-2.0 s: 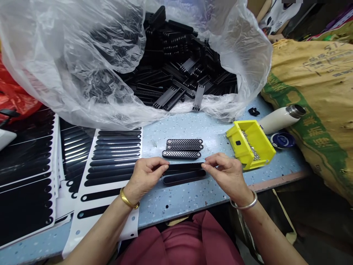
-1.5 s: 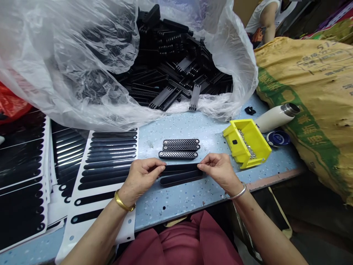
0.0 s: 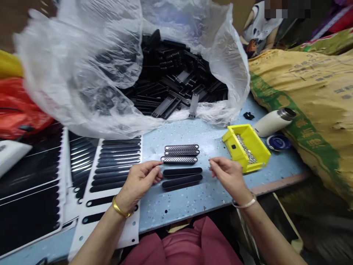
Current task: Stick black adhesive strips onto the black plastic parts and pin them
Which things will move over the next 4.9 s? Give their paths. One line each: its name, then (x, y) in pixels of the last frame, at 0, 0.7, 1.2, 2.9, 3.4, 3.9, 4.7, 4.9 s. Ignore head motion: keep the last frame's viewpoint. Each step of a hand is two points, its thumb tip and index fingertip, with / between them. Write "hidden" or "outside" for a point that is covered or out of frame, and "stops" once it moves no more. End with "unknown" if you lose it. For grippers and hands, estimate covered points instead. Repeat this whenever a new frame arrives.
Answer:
white backing sheet of black strips: (113, 188) (126, 196) (133, 205) (108, 201) (112, 188) stops
black adhesive strip: hidden hidden hidden (155, 189) (220, 167) (186, 158) (181, 161) (181, 162)
left hand: (163, 167)/(165, 164) outside/(92, 247) (103, 220)/(104, 216) (80, 207)/(78, 201) (99, 188)/(88, 177) (166, 166)/(168, 161) stops
right hand: (210, 161)/(210, 164) outside/(123, 229) (147, 256)/outside (178, 187)/(177, 184) (247, 168)/(239, 165) (206, 159)/(205, 156) (197, 159)/(195, 157) (196, 159)/(195, 157)

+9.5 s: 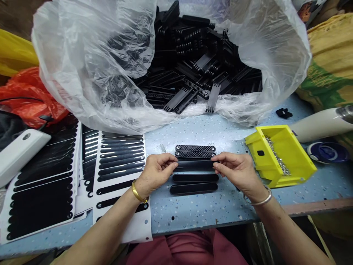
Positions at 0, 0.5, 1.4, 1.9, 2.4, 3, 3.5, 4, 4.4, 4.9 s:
white backing sheet of black strips: (120, 184) (120, 184) (120, 184) (120, 184) (120, 184) (120, 184) (120, 184) (120, 184) (120, 184) (120, 192)
left hand: (178, 164)/(179, 164) (179, 163)/(179, 163) (180, 163)/(179, 163) (179, 164)/(179, 164) (179, 165)/(179, 165) (179, 165)/(179, 165) (179, 167)/(178, 166) (178, 167)/(177, 166) (165, 162)/(167, 158) (61, 230)/(68, 220)
right hand: (213, 164)/(211, 161) (212, 162)/(210, 162) (211, 164)/(209, 162) (211, 163)/(213, 162) (209, 162)/(212, 163) (210, 162)/(214, 164) (208, 164)/(216, 165) (219, 158)/(231, 169) (213, 171)/(215, 185) outside/(117, 244)

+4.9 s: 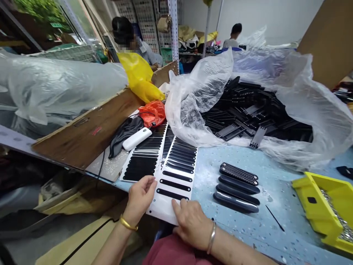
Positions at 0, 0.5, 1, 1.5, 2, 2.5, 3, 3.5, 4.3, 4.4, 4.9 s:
white backing sheet of black strips: (175, 179) (185, 187) (186, 194) (189, 187) (179, 180) (185, 172) stops
black adhesive strip: hidden hidden (183, 177) (198, 172) (283, 172) (254, 170) (256, 169) (246, 174) (241, 170) stops
left hand: (157, 180)/(156, 178) (174, 176)/(174, 172) (179, 177)/(178, 175) (178, 172)/(177, 171) (172, 164)/(170, 159) (225, 171)/(224, 170) (223, 169)/(225, 165) (224, 171)/(226, 166) stops
right hand: (175, 227)/(174, 209) (203, 234)/(193, 225) (175, 177)/(180, 181) (201, 168)/(202, 174) (318, 196)/(306, 189) (272, 182)/(271, 179) (275, 180)/(274, 178) (270, 184)/(270, 183) (257, 175)/(257, 175) stops

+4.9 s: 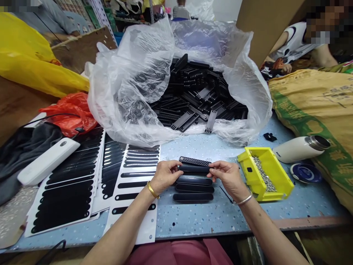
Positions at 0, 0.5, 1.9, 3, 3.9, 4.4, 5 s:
white backing sheet of black strips: (136, 188) (136, 188) (136, 188) (136, 188) (136, 188) (129, 200) (134, 219)
left hand: (182, 171)/(184, 167) (180, 166)/(182, 168) (182, 166)/(182, 168) (182, 166)/(182, 168) (150, 163)/(154, 159) (114, 176)/(115, 168) (121, 187)/(122, 184)
right hand: (208, 169)/(209, 167) (208, 169)/(209, 167) (211, 172)/(207, 167) (211, 170)/(210, 168) (183, 194)/(184, 199) (134, 253)/(126, 245) outside/(148, 251)

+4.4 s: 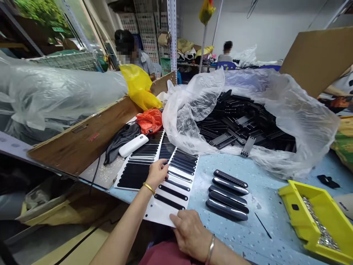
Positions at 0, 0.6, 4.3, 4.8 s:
white backing sheet of black strips: (175, 185) (180, 199) (187, 163) (187, 162)
left hand: (169, 165)/(168, 160) (177, 172)/(176, 170) unknown
right hand: (175, 227)/(170, 218) (189, 239)/(190, 226) (181, 176)/(190, 176) (189, 174)/(189, 174)

